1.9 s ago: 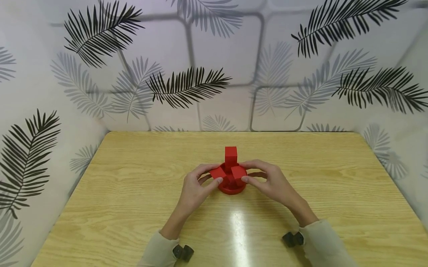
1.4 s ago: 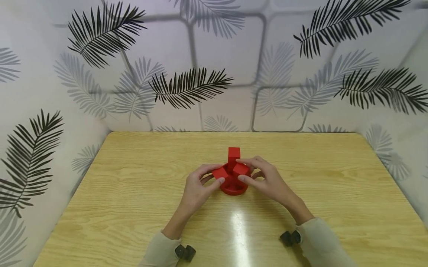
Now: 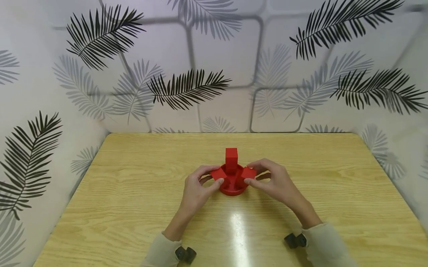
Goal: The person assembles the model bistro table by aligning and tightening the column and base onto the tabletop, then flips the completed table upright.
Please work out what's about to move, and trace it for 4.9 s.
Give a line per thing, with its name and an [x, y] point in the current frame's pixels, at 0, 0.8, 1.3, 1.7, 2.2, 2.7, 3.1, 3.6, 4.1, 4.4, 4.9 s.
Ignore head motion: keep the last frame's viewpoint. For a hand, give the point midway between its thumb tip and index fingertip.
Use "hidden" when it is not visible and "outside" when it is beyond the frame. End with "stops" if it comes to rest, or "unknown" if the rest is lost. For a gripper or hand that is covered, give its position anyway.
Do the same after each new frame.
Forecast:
red round model tabletop with legs: [233, 182] [232, 182] [232, 182] [232, 182] [233, 182] [232, 183] [233, 181] [233, 168] [235, 164] [234, 164] [231, 166]
red block-shaped table leg: [246, 177] [246, 177] [246, 177] [245, 177] [246, 178] [246, 178] [246, 168] [246, 151] [246, 146] [247, 149] hidden
left hand: [222, 170] [222, 171] [223, 172] [226, 175] [225, 175] [224, 177] [225, 173] [224, 167] [223, 165] [221, 163] [219, 160]
right hand: [245, 171] [246, 173] [244, 174] [242, 175] [242, 176] [242, 178] [243, 176] [246, 166] [248, 161] [248, 161] [244, 161]

